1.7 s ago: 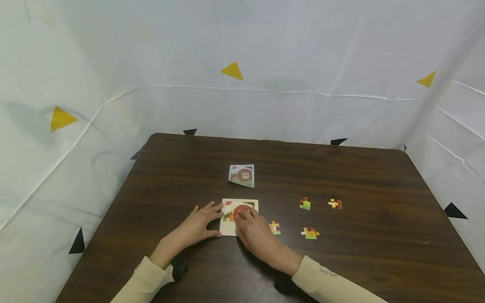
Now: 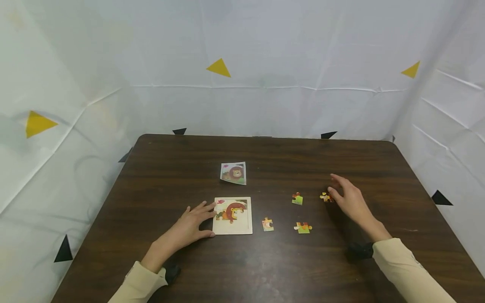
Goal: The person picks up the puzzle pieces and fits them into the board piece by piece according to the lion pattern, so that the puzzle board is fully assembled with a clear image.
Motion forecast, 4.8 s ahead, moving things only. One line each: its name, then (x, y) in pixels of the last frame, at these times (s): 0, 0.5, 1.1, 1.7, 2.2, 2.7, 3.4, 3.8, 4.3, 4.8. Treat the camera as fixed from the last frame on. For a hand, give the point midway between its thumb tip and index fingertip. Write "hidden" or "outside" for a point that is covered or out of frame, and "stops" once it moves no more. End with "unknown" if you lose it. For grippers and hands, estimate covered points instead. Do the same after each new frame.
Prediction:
yellow and red-brown puzzle piece: (327, 197) (327, 197) (326, 196) (324, 198) (324, 197) (325, 194) (303, 190) (289, 189) (269, 196) (253, 206)
right hand: (327, 180) (335, 184) (323, 194) (324, 195) (323, 194) (324, 192) (304, 190) (289, 189) (271, 196) (255, 205)

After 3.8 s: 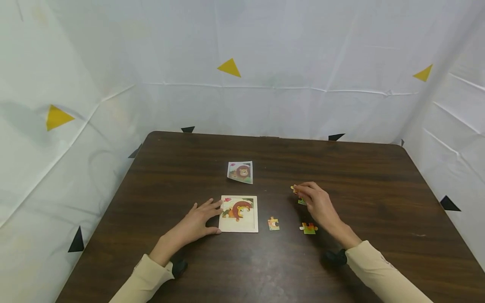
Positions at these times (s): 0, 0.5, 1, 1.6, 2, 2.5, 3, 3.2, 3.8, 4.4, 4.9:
yellow and red-brown puzzle piece: (296, 189) (276, 196) (260, 205) (250, 208) (247, 211) stops
right hand: (295, 189) (278, 196) (261, 205) (250, 211) (249, 213) (248, 215) (249, 217) (249, 216) (252, 215) (279, 202) (279, 208)

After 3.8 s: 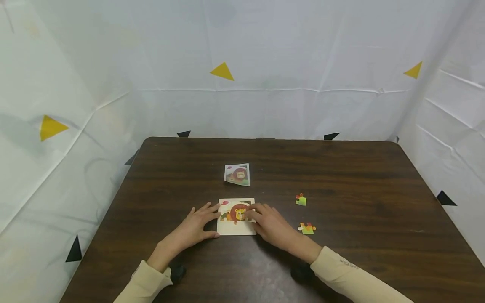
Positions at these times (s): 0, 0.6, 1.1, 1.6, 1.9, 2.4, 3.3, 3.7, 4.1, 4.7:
orange and pale green corner puzzle piece: (271, 226) (271, 226) (271, 226) (271, 226) (270, 227) (270, 223) (262, 213) (251, 212) (238, 215) (226, 220)
right hand: (250, 217) (277, 203) (277, 209) (270, 222) (269, 225) (270, 221) (263, 215) (253, 213) (240, 216) (229, 221)

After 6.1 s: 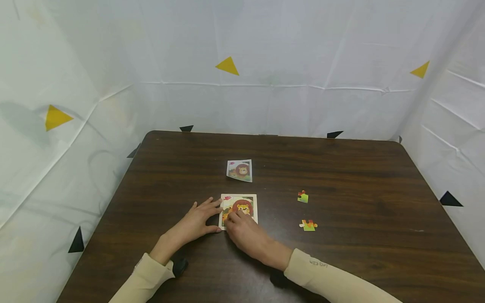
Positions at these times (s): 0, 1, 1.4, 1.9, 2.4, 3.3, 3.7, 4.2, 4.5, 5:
right hand: (229, 223) (231, 223) (230, 224) (236, 218) (266, 203) (324, 201) (316, 212) (306, 220) stops

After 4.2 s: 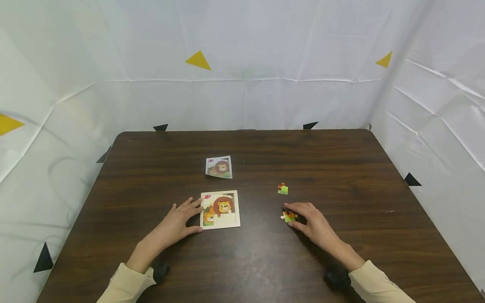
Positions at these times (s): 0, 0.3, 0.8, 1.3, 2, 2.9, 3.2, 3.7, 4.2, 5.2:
wide green and orange puzzle piece: (289, 216) (289, 216) (289, 216) (287, 211) (266, 205) (231, 209) (227, 209) (222, 213) (220, 216) (219, 218)
right hand: (287, 212) (287, 212) (287, 213) (285, 208) (265, 202) (231, 206) (227, 205) (221, 210) (219, 213) (220, 218)

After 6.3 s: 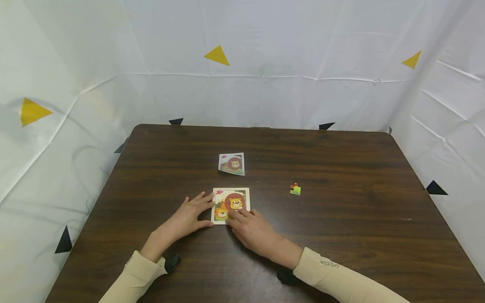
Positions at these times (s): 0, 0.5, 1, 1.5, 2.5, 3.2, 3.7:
right hand: (231, 222) (232, 223) (232, 221) (247, 208) (314, 176) (301, 181) (288, 186)

